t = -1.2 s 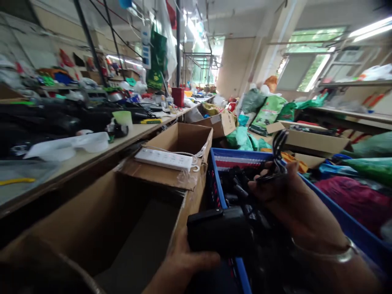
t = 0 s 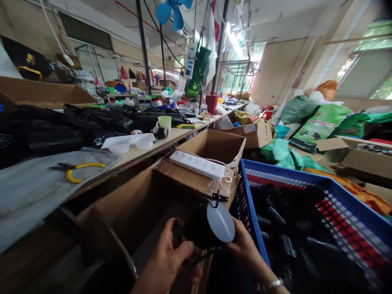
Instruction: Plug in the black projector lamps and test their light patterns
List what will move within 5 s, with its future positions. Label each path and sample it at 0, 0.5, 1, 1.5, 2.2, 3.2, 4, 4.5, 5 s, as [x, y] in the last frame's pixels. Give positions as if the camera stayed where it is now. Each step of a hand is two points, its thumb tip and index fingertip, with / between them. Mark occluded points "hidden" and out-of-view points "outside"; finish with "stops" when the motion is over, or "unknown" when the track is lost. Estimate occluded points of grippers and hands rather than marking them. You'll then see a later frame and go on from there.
black projector lamp with cord: [209, 225] [214, 233] [190, 192] [187, 192] [191, 178] [196, 176] stops
left hand: [193, 238]/[184, 222] [190, 238]/[179, 216] [181, 203]/[168, 200] [178, 204]/[170, 200] [171, 196]/[170, 188] stops
right hand: [225, 237]/[224, 214] [235, 203]/[230, 201] [215, 158]/[214, 159] [212, 162]/[211, 164] stops

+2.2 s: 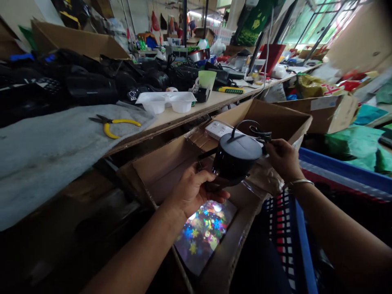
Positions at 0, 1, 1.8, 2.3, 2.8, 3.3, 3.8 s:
black projector lamp with cord: [236, 158] [245, 156] [247, 157] [248, 156] [248, 158] stops

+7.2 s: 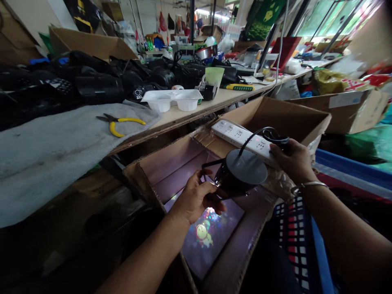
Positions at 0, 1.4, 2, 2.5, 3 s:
black projector lamp with cord: [241, 173] [243, 173] [243, 174] [243, 185] outside
left hand: [216, 188]/[211, 173] [218, 188]/[213, 174] [218, 188]/[213, 174] [232, 193]/[222, 176] outside
right hand: [271, 147]/[274, 147] [271, 146]/[273, 145] [273, 146]/[276, 146] [303, 196]/[305, 176] unknown

